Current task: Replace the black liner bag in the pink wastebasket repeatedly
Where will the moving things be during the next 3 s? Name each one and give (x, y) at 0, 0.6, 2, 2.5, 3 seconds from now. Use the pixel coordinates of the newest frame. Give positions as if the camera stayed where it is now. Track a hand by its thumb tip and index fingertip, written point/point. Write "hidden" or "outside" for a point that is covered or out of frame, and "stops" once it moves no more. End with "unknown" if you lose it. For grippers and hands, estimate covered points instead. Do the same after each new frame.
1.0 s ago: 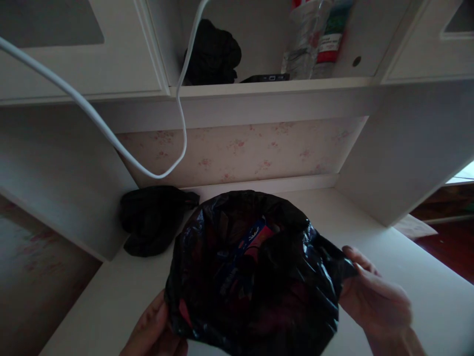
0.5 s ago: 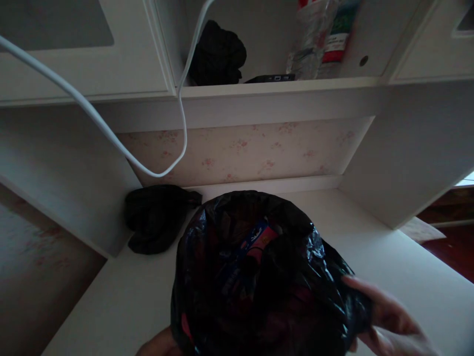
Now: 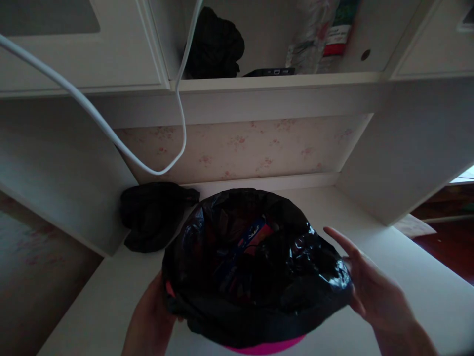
black plastic liner bag: (253, 267) (259, 249) (252, 220) (259, 223) (260, 222)
pink mesh wastebasket: (252, 282) (260, 270) (260, 281) stops
left hand: (171, 270)/(180, 273) (190, 247)/(199, 239) (173, 186)/(177, 183) (204, 267)/(204, 262) (170, 229)/(156, 191)
right hand: (347, 252)/(319, 230) (306, 220)/(297, 208) (297, 170)/(296, 162) (305, 192)/(299, 181) (387, 171)/(374, 151)

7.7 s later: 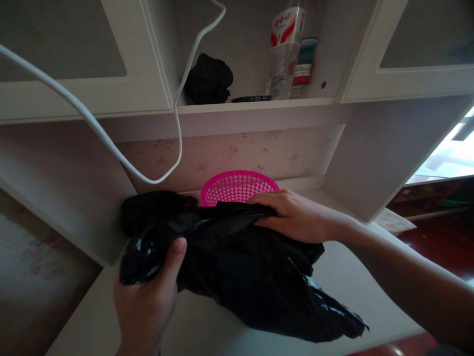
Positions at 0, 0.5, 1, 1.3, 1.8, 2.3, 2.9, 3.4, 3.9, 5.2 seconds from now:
black plastic liner bag: (244, 265) (233, 256) (239, 261) (239, 254) (233, 240) (261, 260) (250, 293) (246, 300) (251, 297) (251, 280)
right hand: (249, 220)/(244, 217) (281, 244)/(280, 226) (309, 217)/(310, 192) (307, 194)/(305, 184) unknown

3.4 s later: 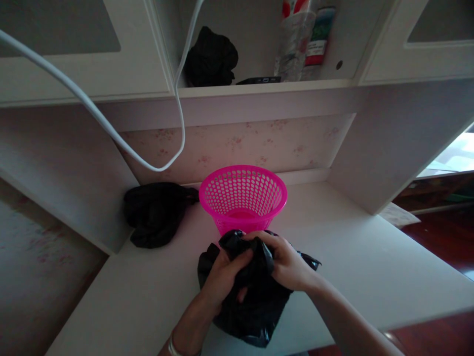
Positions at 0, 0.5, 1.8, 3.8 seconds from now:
black plastic liner bag: (250, 292) (256, 289) (255, 272) (255, 276)
left hand: (254, 249)/(252, 246) (257, 307)/(243, 294) (233, 271)/(248, 253) (247, 290)/(253, 295)
right hand: (252, 259)/(242, 244) (263, 255)/(261, 260) (251, 279)/(245, 277) (262, 297)/(252, 285)

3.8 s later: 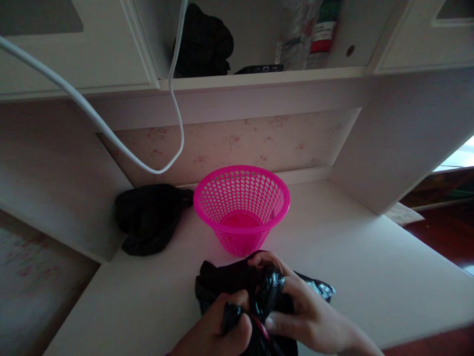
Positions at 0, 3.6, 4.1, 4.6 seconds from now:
black plastic liner bag: (256, 297) hidden (346, 243) (346, 243)
black plastic liner bag: (149, 218) (154, 214) (158, 260) (154, 287)
left hand: (246, 316)/(254, 316) (152, 224)/(144, 221) (113, 274)/(136, 267) (106, 304)/(78, 293)

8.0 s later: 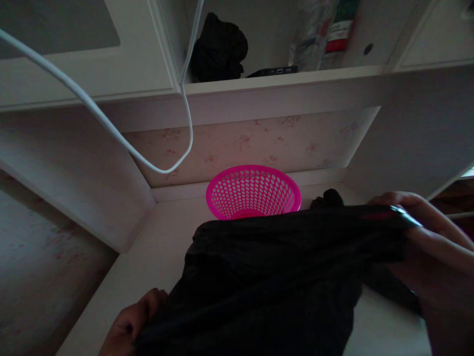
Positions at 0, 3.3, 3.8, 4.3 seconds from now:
black plastic liner bag: (270, 282) (257, 186) (250, 191) (258, 209)
left hand: (151, 331)/(139, 346) (210, 190)/(204, 173) (202, 212)/(200, 188) (216, 238)/(202, 206)
right hand: (399, 221)/(380, 198) (297, 148)/(293, 149) (305, 173)/(300, 164) (316, 207)/(311, 188)

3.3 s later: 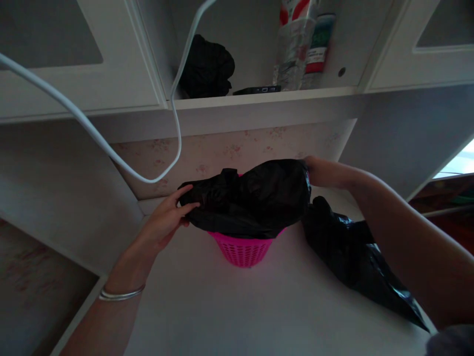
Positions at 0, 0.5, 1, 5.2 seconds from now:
black plastic liner bag: (248, 200) (241, 205) (250, 223) (248, 242)
left hand: (201, 205)/(194, 186) (192, 230)/(191, 203) (207, 257)/(193, 220) (194, 248)/(219, 247)
right hand: (285, 161)/(281, 161) (294, 185)/(289, 176) (306, 218)/(300, 198) (291, 302)/(252, 252)

